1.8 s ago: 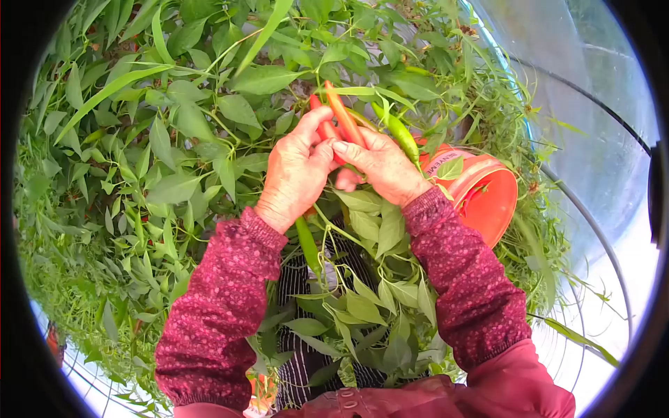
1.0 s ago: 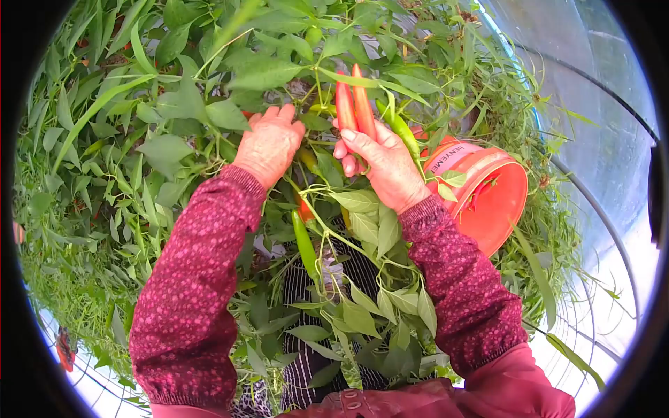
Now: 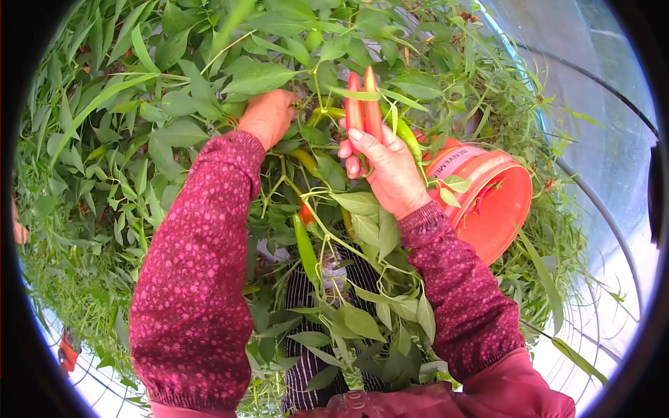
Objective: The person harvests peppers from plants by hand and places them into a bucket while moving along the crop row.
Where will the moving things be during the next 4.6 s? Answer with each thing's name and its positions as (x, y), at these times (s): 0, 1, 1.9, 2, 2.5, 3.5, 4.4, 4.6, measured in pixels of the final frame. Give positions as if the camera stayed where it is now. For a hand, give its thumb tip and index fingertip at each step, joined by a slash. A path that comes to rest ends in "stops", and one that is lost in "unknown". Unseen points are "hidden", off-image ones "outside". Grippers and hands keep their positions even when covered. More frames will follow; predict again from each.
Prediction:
bunch of red chili peppers: (363, 108) (339, 138) (345, 147) (345, 145) (332, 166) hidden hidden hidden
long crimson chili pepper: hidden (319, 137) (328, 153) (326, 153) (303, 161) hidden hidden hidden
orange-red chili pepper: hidden hidden (222, 109) (196, 87) (299, 213) hidden hidden hidden
left hand: (287, 112)/(293, 101) (330, 232)/(341, 205) (212, 130)/(209, 122) (179, 114)/(183, 108) (307, 259)/(299, 237) (177, 279)/(144, 261) (185, 366)/(178, 357) (133, 369)/(125, 357)
right hand: (356, 131)/(344, 126) (334, 160)/(314, 158) (343, 165)/(328, 161) (343, 165)/(326, 162) (315, 201)/(302, 175) (494, 233)/(490, 222) (147, 324)/(141, 310) (147, 359)/(136, 346)

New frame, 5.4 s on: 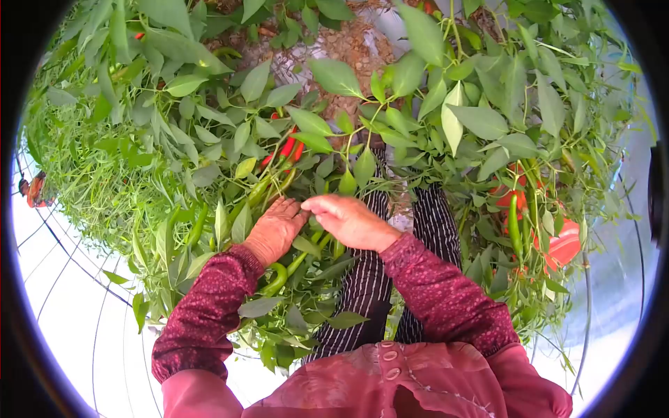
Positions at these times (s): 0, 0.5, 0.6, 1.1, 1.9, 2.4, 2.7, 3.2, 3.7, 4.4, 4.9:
bunch of red chili peppers: hidden hidden hidden hidden (317, 154) (352, 160) (340, 159) (346, 156) (351, 159) (351, 158) (322, 187)
short red chili pepper: hidden hidden hidden hidden hidden hidden hidden hidden hidden (302, 190) (313, 199)
left hand: (293, 228)/(303, 214) (276, 168)/(277, 158) (278, 170)/(278, 160) (276, 178)/(276, 166) (294, 194)/(291, 184) (281, 181)/(277, 173) (291, 214)/(291, 211) (298, 190)/(296, 186) (304, 194)/(301, 184) (305, 204)/(295, 198) (293, 206)/(291, 198)
right hand: (319, 217)/(309, 205) (307, 231)/(317, 229) (308, 227)/(312, 218) (319, 212)/(312, 193) (327, 165)/(325, 147) (346, 146)/(340, 144) (332, 155)/(325, 154) (338, 153)/(333, 154) (346, 157)/(335, 147) (339, 160)/(335, 156) (309, 188)/(308, 182)

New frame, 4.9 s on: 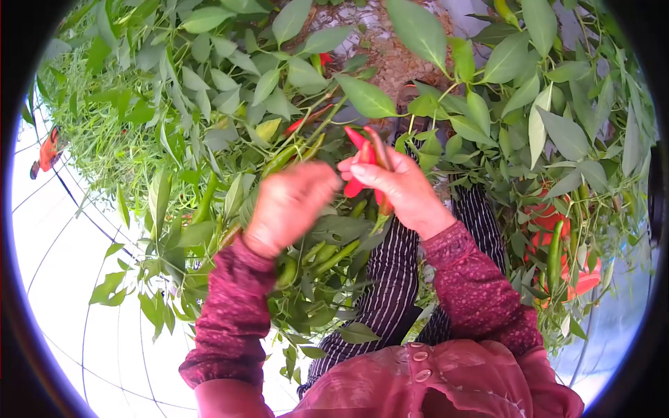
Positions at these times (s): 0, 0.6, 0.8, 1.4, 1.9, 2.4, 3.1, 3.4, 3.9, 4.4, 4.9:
bunch of red chili peppers: (371, 167) (368, 160) (362, 158) (366, 149) (394, 149) (410, 131) (411, 144) (450, 121) (454, 127) (447, 129) (439, 129)
short red chili pepper: (358, 180) (363, 178) (357, 177) (360, 170) (384, 167) (391, 153) hidden hidden hidden hidden hidden
pointed red chili pepper: hidden hidden hidden hidden hidden (295, 149) (406, 143) (439, 142) (441, 149) (431, 151) (423, 150)
left hand: (331, 184)/(330, 174) (285, 202)/(286, 199) (284, 189)/(286, 189) (260, 180)/(259, 189) (254, 189)/(252, 196) (248, 132)/(250, 139) (392, 132)/(390, 129) (314, 111)/(319, 97) (302, 115)/(310, 100) (287, 116)/(283, 112) (286, 99)/(288, 97)
right hand: (356, 166)/(353, 158) (358, 155)/(357, 153) (352, 154)/(350, 152) (358, 144)/(356, 142) (393, 143)/(383, 134) (406, 126)/(395, 117) (385, 161)/(384, 112) (454, 105)/(448, 94) (462, 113)/(449, 95) (449, 114)/(442, 99) (442, 114)/(433, 100)

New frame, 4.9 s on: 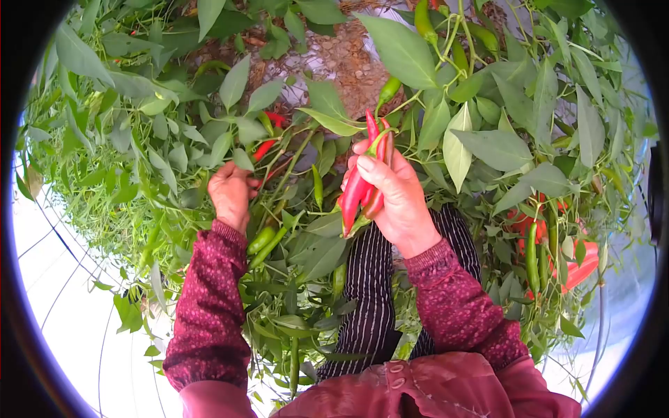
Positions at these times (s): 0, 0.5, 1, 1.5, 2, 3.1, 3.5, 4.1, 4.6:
bunch of red chili peppers: (367, 176) (336, 207) (343, 200) (340, 196) (347, 191) (339, 200) (334, 204) (336, 255) (592, 322)
pointed red chili pepper: (353, 200) (330, 236) (337, 219) (333, 216) hidden hidden hidden hidden hidden
small orange-red chili pepper: (263, 149) (310, 211) (324, 194) (322, 190) (331, 183) hidden hidden hidden hidden
curved red chili pepper: (276, 119) (276, 119) (276, 119) (267, 114) (231, 135) (325, 185) (321, 191) (328, 257) (601, 314)
left hand: (242, 164)/(244, 161) (298, 183)/(303, 190) (225, 117)/(227, 114) (245, 141)/(241, 138) (255, 196)/(246, 202) (305, 183)/(307, 187) (220, 159)/(211, 167) (222, 170)/(215, 162) (296, 165)/(297, 141)
right hand: (364, 161)/(358, 147) (320, 223)/(310, 179) (334, 188)/(334, 176) (331, 184)/(332, 170) (347, 174)/(341, 159) (335, 210)/(324, 164) (342, 223)/(316, 174) (352, 280)/(308, 231) (593, 337)/(592, 299)

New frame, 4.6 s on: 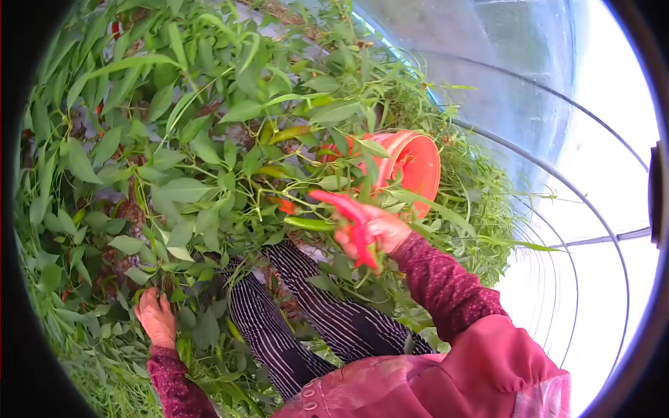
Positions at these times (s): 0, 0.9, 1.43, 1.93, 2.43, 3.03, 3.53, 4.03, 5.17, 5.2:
stubby red chili pepper: hidden hidden hidden hidden (87, 117) (71, 219) hidden hidden hidden hidden
left hand: (161, 300)/(154, 290) (117, 253)/(117, 245) (88, 156)/(87, 146) (87, 115)/(89, 118) (80, 114)/(84, 117) (59, 191)/(67, 200) (95, 144)/(99, 138) (121, 124)/(115, 125) (119, 166)/(115, 147) (111, 165)/(107, 145)
right hand: (367, 228)/(336, 212) (423, 154)/(419, 147) (128, 199)/(115, 189) (141, 248)/(131, 237) (157, 237)/(147, 228) (118, 183)/(109, 170) (132, 111)/(130, 95) (136, 177)/(129, 164) (136, 163)/(137, 148) (139, 160)/(142, 145)

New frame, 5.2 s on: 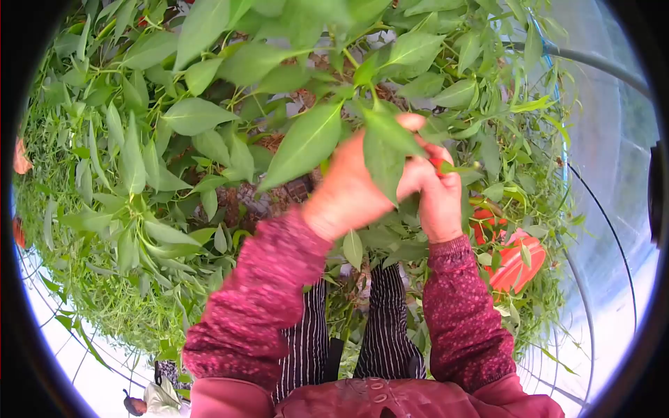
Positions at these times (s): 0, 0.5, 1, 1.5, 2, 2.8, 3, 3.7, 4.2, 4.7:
bunch of red chili peppers: (438, 165) (468, 212) (472, 226) (473, 224) (456, 243) (423, 237) (420, 238) (482, 223) (471, 193) (398, 3)
curved red chili pepper: hidden hidden hidden (398, 169) (451, 251) (417, 241) (414, 242) (474, 231) hidden hidden
orange-red chili pepper: hidden hidden hidden hidden hidden hidden outside outside (459, 221) hidden
left hand: (422, 162)/(417, 131) (329, 105)/(328, 104) (299, 107)/(300, 103) (383, 204)/(381, 202) (523, 126)/(516, 124) outside outside outside (450, 30)/(438, 30) (388, 12)/(404, 8)
right hand: (417, 160)/(418, 143) (436, 211)/(450, 185) (444, 222)/(449, 210) (450, 219)/(455, 196) (457, 233)/(435, 220) (426, 224)/(411, 212) (422, 225)/(409, 212) (493, 211)/(477, 187) (463, 186)/(446, 143) (373, 24)/outside

